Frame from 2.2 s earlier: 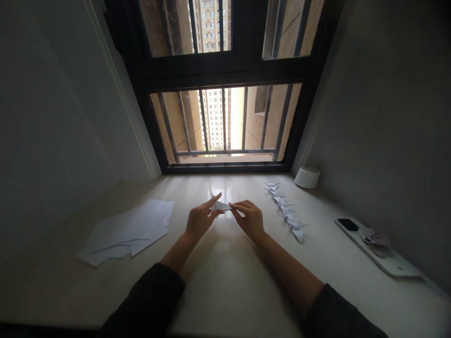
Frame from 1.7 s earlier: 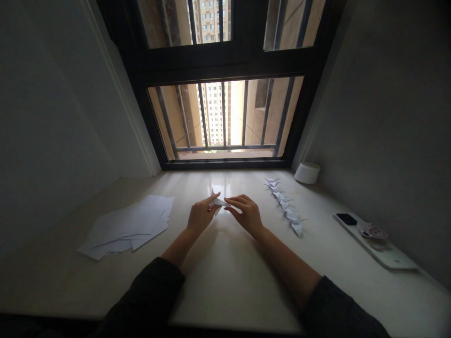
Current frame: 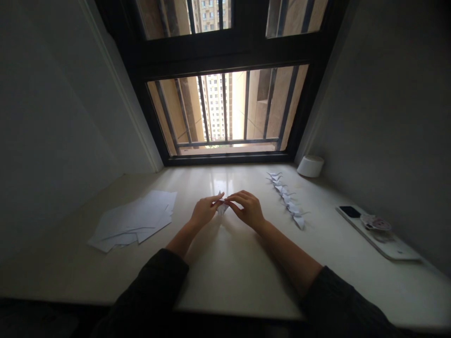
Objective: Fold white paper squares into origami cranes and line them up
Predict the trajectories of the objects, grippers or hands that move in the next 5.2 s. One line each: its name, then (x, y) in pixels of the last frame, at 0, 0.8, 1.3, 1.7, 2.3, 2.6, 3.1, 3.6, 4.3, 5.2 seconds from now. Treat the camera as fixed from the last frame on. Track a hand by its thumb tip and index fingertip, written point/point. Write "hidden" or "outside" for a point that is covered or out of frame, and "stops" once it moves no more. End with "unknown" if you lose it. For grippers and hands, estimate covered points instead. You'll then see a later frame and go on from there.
partly folded white paper crane: (222, 204) (223, 197) (223, 198) (226, 198) (225, 198) (226, 199) (229, 198) (229, 198) (228, 197) (226, 196)
left hand: (222, 202)/(225, 194) (224, 202)/(226, 189) (225, 202)/(226, 189) (226, 202)/(229, 192) (225, 201)/(227, 191) (226, 202)/(227, 192) (226, 203)/(228, 198) (226, 203)/(229, 201) (228, 206)/(229, 196) (232, 207)/(233, 206)
right hand: (228, 203)/(225, 201) (228, 201)/(227, 192) (228, 202)/(226, 194) stops

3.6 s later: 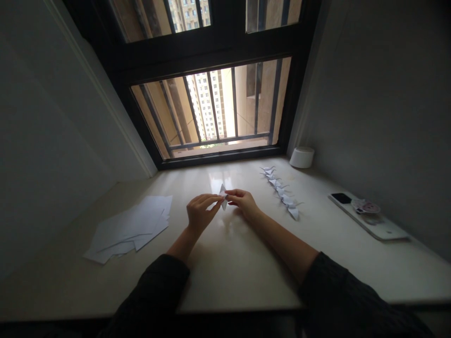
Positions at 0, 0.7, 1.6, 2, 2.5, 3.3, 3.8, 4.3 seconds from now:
left hand: (221, 202)/(223, 199) (223, 205)/(223, 195) (226, 206)/(227, 204) (220, 197)/(217, 187) (221, 197)/(222, 193) (223, 199)/(220, 189) (218, 197)/(219, 195) (223, 199)/(221, 193)

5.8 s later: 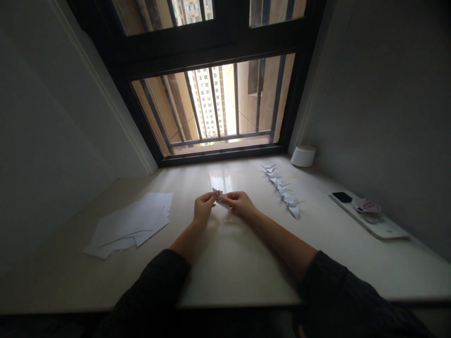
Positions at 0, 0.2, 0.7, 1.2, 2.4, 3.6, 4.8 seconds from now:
left hand: (219, 192)/(221, 192) (219, 192)/(221, 191) (216, 190)/(217, 189) (217, 190)/(219, 190) (222, 195)/(222, 196) (220, 193)/(221, 196) (207, 185)/(209, 187)

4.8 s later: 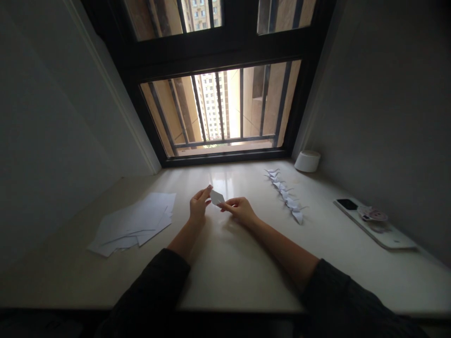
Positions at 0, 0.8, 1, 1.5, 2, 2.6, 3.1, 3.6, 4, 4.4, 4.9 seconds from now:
partly folded white paper crane: (217, 198) (213, 198) (213, 197) (217, 192) (221, 199) (225, 195) (225, 197) (226, 194) (229, 191) stops
left hand: (211, 187)/(212, 189) (207, 186)/(207, 188) (206, 186)/(207, 188) (217, 191)/(220, 193) (223, 199)/(218, 186) (224, 197)/(222, 189) stops
right hand: (220, 204)/(221, 210) (219, 206)/(220, 210) (219, 206)/(219, 211) (224, 199)/(222, 205) (225, 200)/(221, 197) (225, 204)/(223, 195) (227, 202)/(225, 193) (229, 196)/(228, 192) stops

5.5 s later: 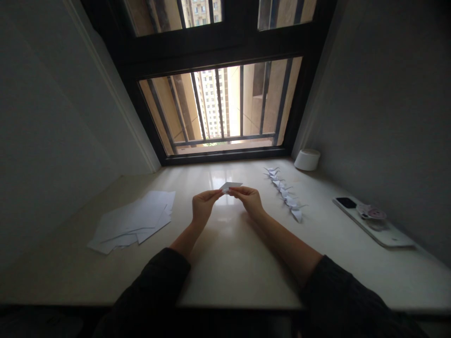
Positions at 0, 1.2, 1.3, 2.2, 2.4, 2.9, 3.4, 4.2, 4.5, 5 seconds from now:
left hand: (223, 194)/(221, 190) (223, 194)/(221, 187) (224, 194)/(220, 187) (226, 196)/(227, 199) (226, 196)/(226, 198) (226, 196)/(229, 200) (228, 197)/(228, 195) (226, 196)/(218, 181) (225, 195)/(225, 191) (224, 194)/(224, 191)
right hand: (230, 192)/(230, 188) (231, 192)/(231, 187) (231, 191)/(231, 188) (230, 193)/(237, 191) (229, 196)/(237, 192) (232, 191)/(239, 193) (233, 192)/(232, 190) stops

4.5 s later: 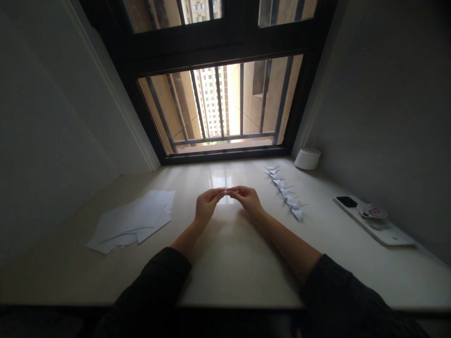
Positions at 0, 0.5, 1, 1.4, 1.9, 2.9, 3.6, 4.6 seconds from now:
left hand: (225, 194)/(225, 190) (224, 194)/(224, 191) (222, 193)/(222, 190) (221, 192)/(221, 189) (222, 192)/(221, 190) (223, 192)/(211, 197) (218, 190)/(207, 196) (225, 195)/(224, 187)
right hand: (229, 193)/(228, 190) (229, 193)/(229, 190) (230, 192)/(230, 187) (230, 191)/(231, 186) (231, 190)/(231, 187) (229, 194)/(230, 184) (232, 194)/(227, 180) (231, 193)/(226, 191)

